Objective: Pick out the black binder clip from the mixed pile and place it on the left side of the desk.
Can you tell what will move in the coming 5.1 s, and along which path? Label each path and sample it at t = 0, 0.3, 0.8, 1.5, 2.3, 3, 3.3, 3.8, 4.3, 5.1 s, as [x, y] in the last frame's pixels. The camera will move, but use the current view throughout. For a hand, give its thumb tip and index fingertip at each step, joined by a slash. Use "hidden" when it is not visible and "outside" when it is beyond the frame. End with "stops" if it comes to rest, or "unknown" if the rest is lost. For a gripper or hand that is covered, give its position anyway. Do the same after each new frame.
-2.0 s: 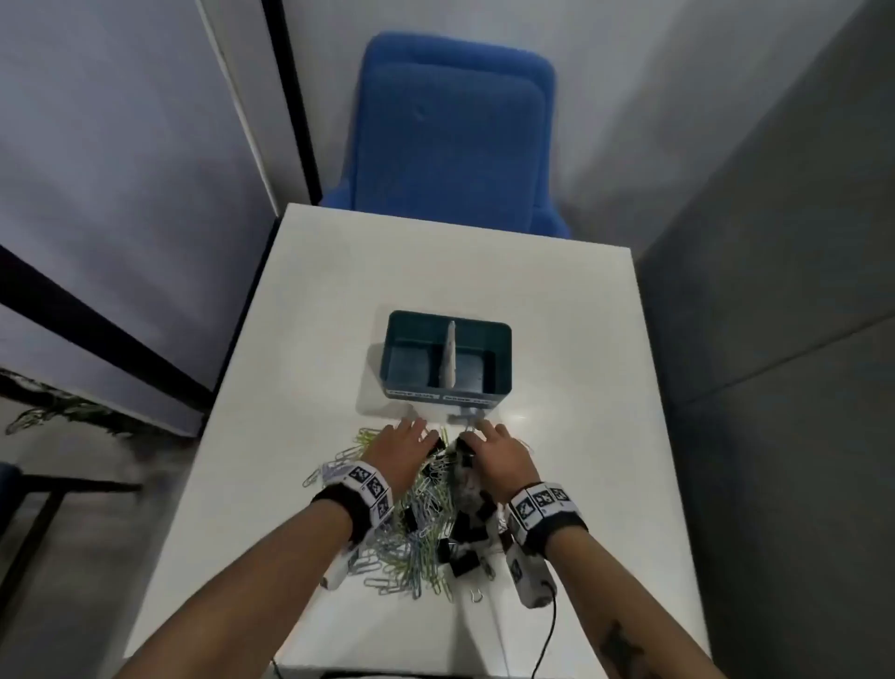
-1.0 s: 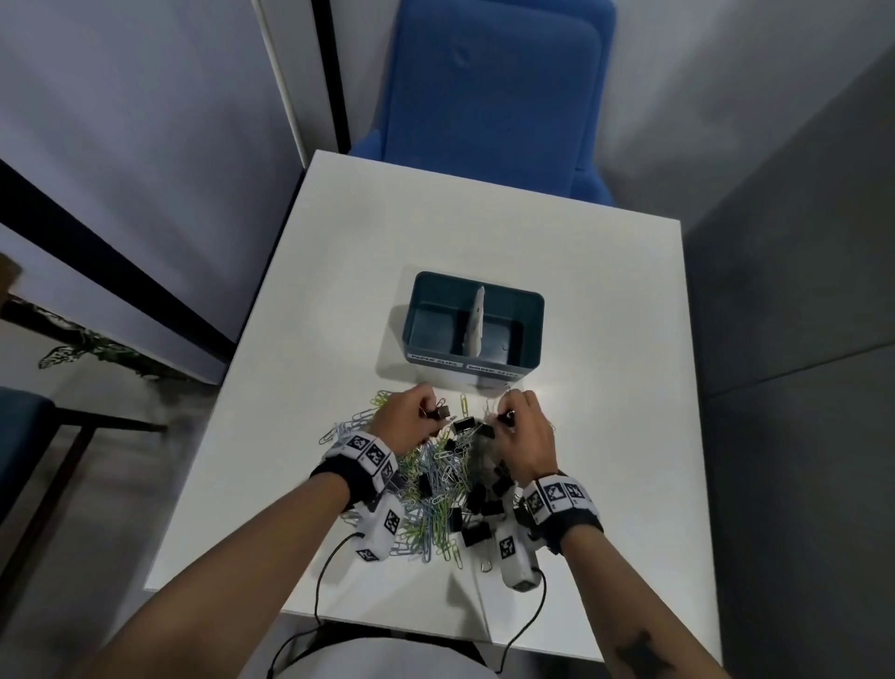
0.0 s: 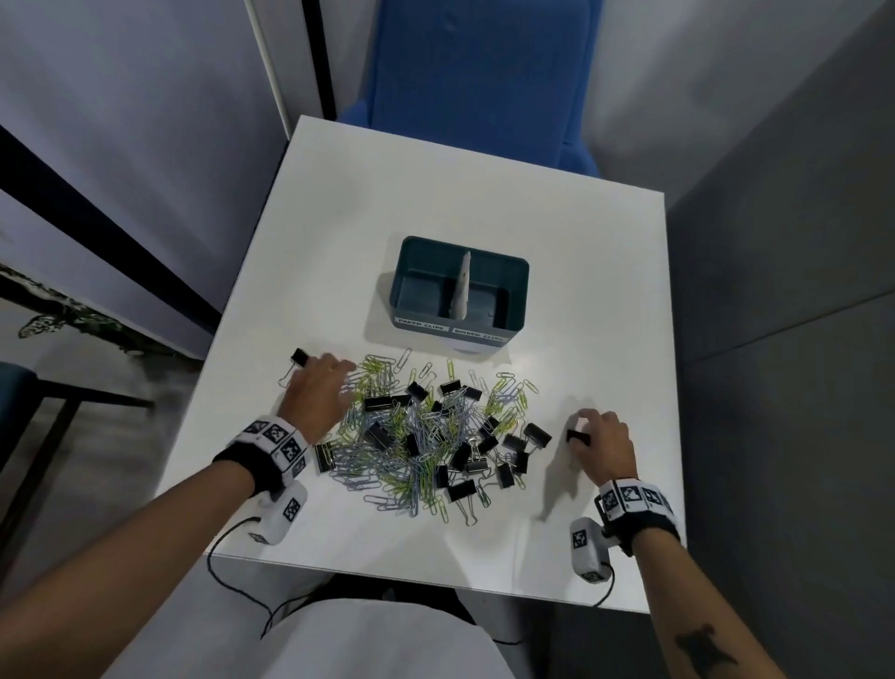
black binder clip: hidden hidden [391, 402] [271, 427] stops
black binder clip: hidden hidden hidden hidden hidden [353, 428] [371, 414] [278, 458] stops
black binder clip: [537, 435] [532, 434] [542, 438] [568, 450] [601, 465] stops
small black binder clip: hidden hidden hidden hidden [497, 455] [527, 456] [572, 444] [580, 439] [573, 446] [563, 458]
left hand: [350, 394]/[351, 367] [377, 422]/[391, 396] [396, 413]/[399, 394] [269, 449]/[275, 420] [366, 440]/[375, 427] [360, 437]/[360, 411] [381, 427]/[374, 408] [292, 471]/[285, 456] [373, 450]/[375, 429] [412, 416]/[421, 400]
right hand: [582, 442]/[577, 421] [536, 455]/[524, 426] [539, 457]/[537, 434] [558, 452]/[559, 430] [491, 463]/[491, 445] [518, 468]/[526, 453] [563, 454]/[575, 441] [569, 441]/[576, 433] [507, 454]/[511, 424] [486, 448]/[492, 438]

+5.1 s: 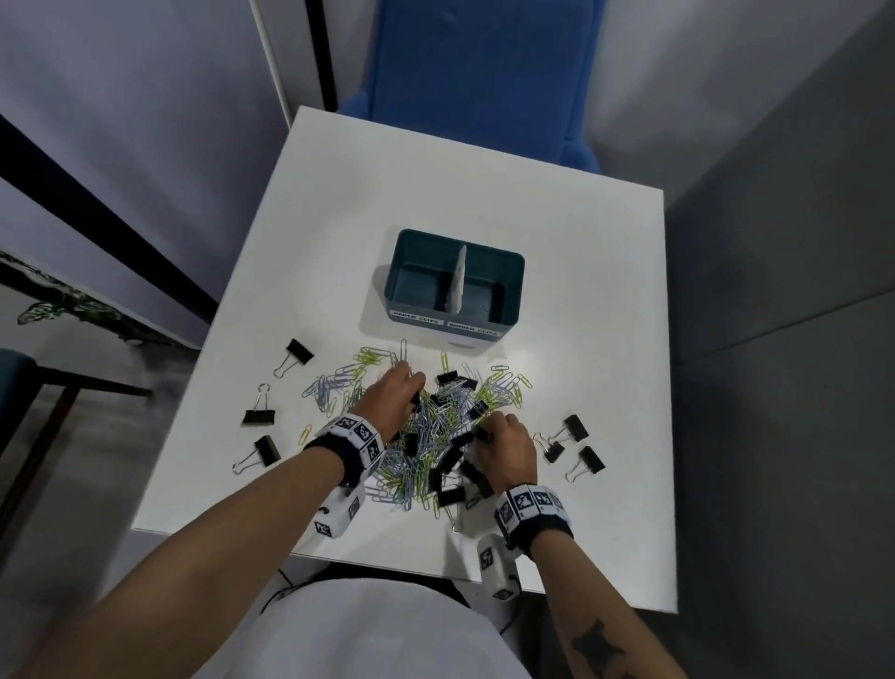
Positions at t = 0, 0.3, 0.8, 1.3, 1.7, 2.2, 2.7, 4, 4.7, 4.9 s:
small black binder clip: [417, 399] [366, 373] [274, 383] stops
black binder clip: hidden hidden hidden hidden [401, 426] [272, 385] [276, 388] [260, 386] stops
small black binder clip: hidden hidden hidden hidden hidden hidden hidden [396, 403] [305, 409] [281, 410]
small black binder clip: [482, 434] [518, 435] [565, 452] [571, 458] [571, 458] hidden hidden hidden hidden hidden
black binder clip: hidden hidden hidden [480, 484] [481, 480] [522, 472] [584, 452] stops
small black binder clip: hidden hidden hidden hidden hidden [465, 464] [465, 464] [494, 452] [553, 450] [561, 458]
left hand: [405, 408]/[414, 392] [374, 382]/[372, 369] [274, 392]/[270, 382] [396, 450]/[401, 409] [406, 446]/[404, 415] [275, 403]/[267, 375] [285, 403]/[270, 384] [404, 413]/[408, 383] [296, 417]/[305, 405] [337, 418]/[333, 390]
right hand: [478, 441]/[484, 431] [517, 445]/[521, 426] [568, 464]/[574, 445] [488, 507]/[481, 468] [475, 486]/[481, 477] [520, 484]/[522, 471] [584, 464]/[586, 449] [485, 459]/[484, 445] [557, 464]/[556, 451] [516, 456]/[524, 448]

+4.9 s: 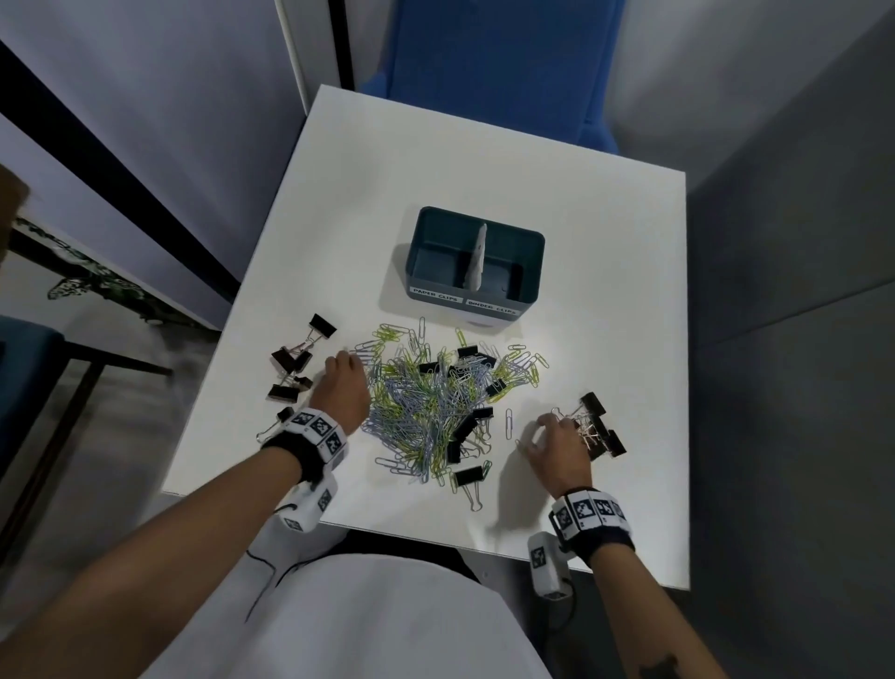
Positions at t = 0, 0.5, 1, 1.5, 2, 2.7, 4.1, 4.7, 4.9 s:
small black binder clip: [577, 435] [598, 456] stops
black binder clip: [468, 476] [468, 476] [468, 476] [465, 453] [473, 450] [563, 443] [551, 448] stops
left hand: [357, 392]/[353, 365] [355, 421]/[348, 394] [387, 425]/[401, 398] [419, 454]/[411, 443] [455, 438]/[481, 410] [471, 435]/[478, 414] [317, 373]/[327, 369] [366, 437]/[357, 419] [385, 422]/[389, 423]
right hand: [533, 433]/[540, 425] [505, 451]/[517, 428] [476, 470]/[490, 445] [459, 471]/[477, 449] [461, 462]/[473, 441] [557, 457]/[560, 438] [556, 434]/[561, 421] [475, 495]/[496, 451] [481, 446]/[487, 431]

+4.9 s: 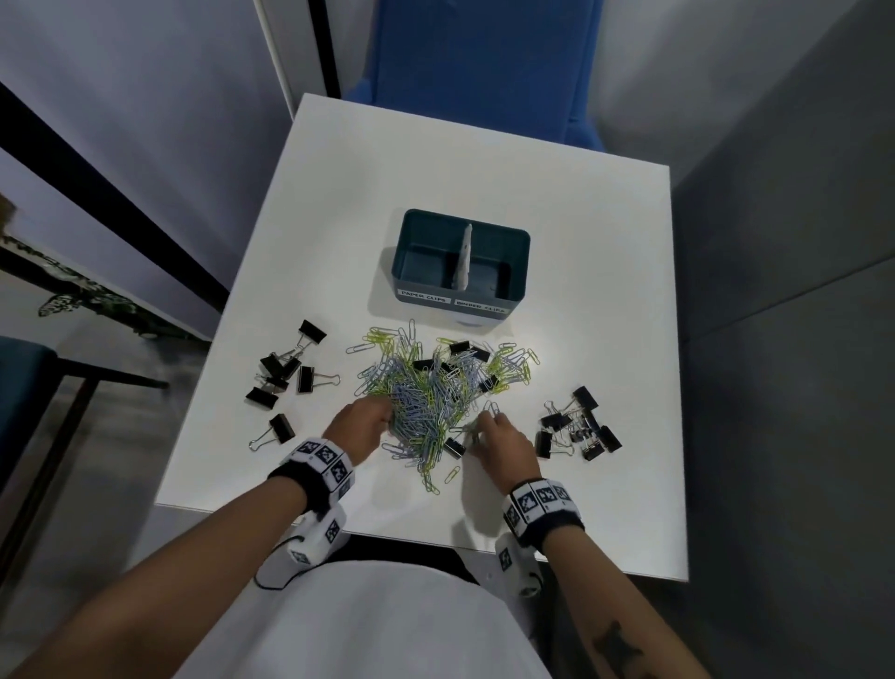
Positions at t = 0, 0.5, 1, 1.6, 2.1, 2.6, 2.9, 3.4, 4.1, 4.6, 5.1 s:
small black binder clip: hidden hidden hidden hidden [429, 380] [413, 371] [319, 375] hidden hidden [332, 402] [332, 402]
small black binder clip: [453, 448] [457, 445] [460, 440] [551, 422] hidden hidden hidden hidden hidden hidden hidden
small black binder clip: hidden hidden hidden hidden hidden hidden hidden hidden [445, 378] [467, 395] [457, 394]
left hand: [378, 425]/[381, 426] [432, 490]/[427, 456] [417, 372]/[427, 360] [429, 373]/[429, 364] [429, 396]/[432, 368] [423, 383]/[417, 371] [332, 377]/[327, 375] [372, 377]/[376, 362] [438, 372]/[446, 368] [453, 367]/[466, 369] [441, 374]/[449, 369]
right hand: [475, 445]/[480, 430] [453, 455]/[461, 439] [455, 447]/[462, 436] [547, 428]/[562, 423] [481, 394]/[491, 372] [475, 391]/[491, 370] [478, 392]/[487, 369] [491, 405]/[490, 383] [467, 401]/[472, 391] [528, 398]/[523, 388] [454, 408]/[461, 396]

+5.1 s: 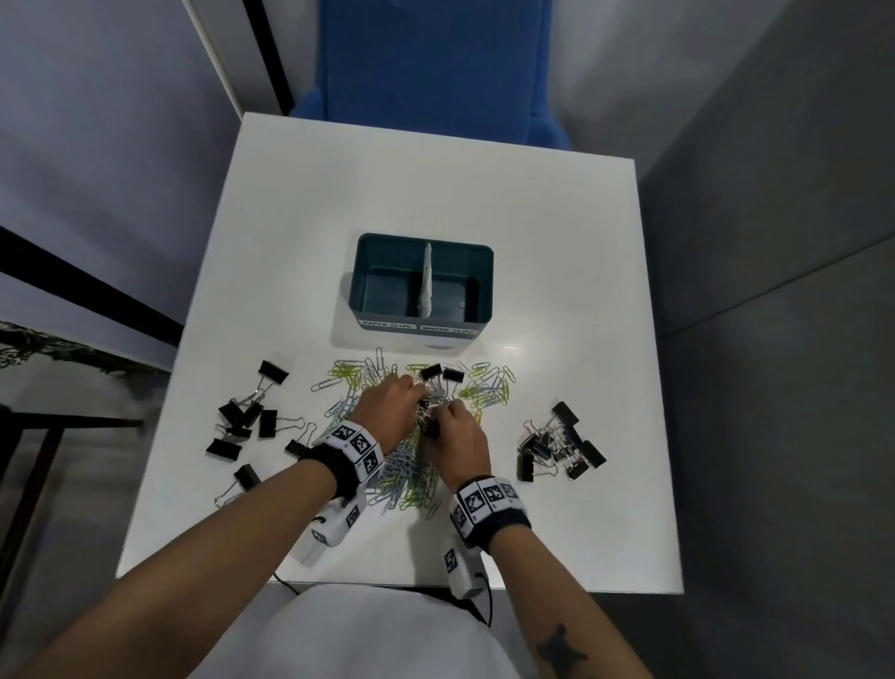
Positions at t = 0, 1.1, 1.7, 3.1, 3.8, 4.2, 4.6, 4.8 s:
small black binder clip: [431, 426] [543, 402] stops
small black binder clip: [453, 375] [456, 365] [471, 384] [516, 404] stops
left hand: [412, 405]/[421, 398] [399, 398]/[407, 389] [286, 412]/[291, 402] [428, 404]/[415, 380] [402, 409]/[412, 398] [378, 413]/[394, 394] [369, 435]/[404, 418] [353, 425]/[367, 414]
right hand: [428, 440]/[435, 426] [457, 401]/[441, 374] [472, 390]/[471, 379] [449, 447]/[447, 433] [435, 435]/[436, 425] [457, 414]/[462, 401] [435, 448]/[433, 430] [431, 442]/[431, 430]

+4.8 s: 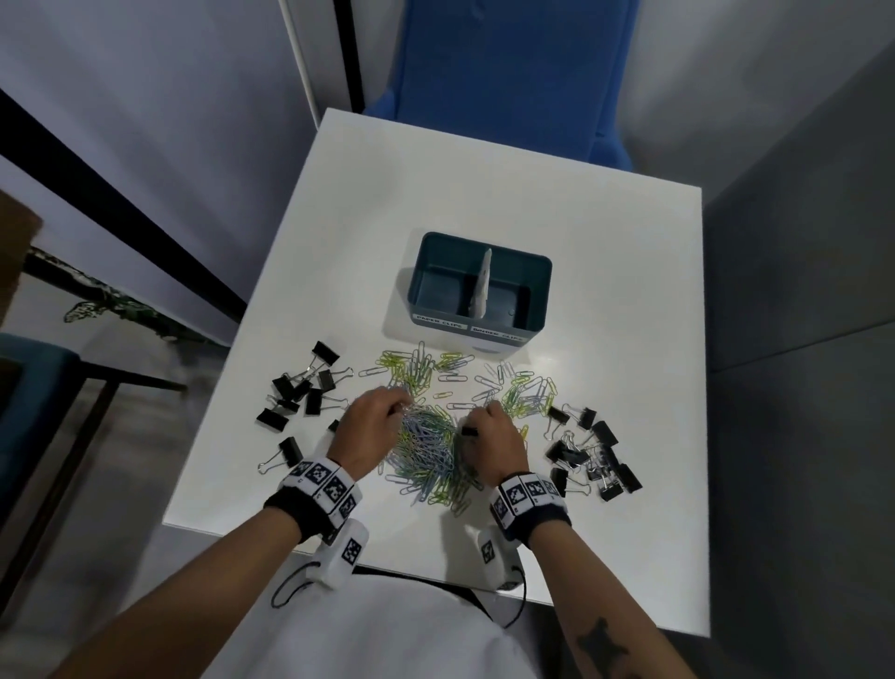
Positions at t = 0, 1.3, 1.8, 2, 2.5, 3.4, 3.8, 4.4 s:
small black binder clip: [468, 431] [501, 420] [571, 441] [575, 444] hidden hidden hidden hidden
pile of colored paper clips: [432, 442] [432, 442] [432, 442] [432, 442] [454, 403] [456, 426] [445, 436] [447, 443]
left hand: [396, 413]/[411, 404] [407, 468]/[431, 435] [442, 456]/[459, 434] [493, 444]/[511, 415] [536, 430]/[541, 392] [451, 404]/[432, 362] [443, 418]/[443, 381] [438, 441]/[432, 398]
right hand: [467, 442]/[469, 430] [496, 425]/[495, 418] [574, 449]/[570, 444] [568, 445]/[572, 441] [501, 503]/[498, 473] [482, 385]/[506, 355] [461, 406]/[464, 385] [464, 473]/[481, 442]

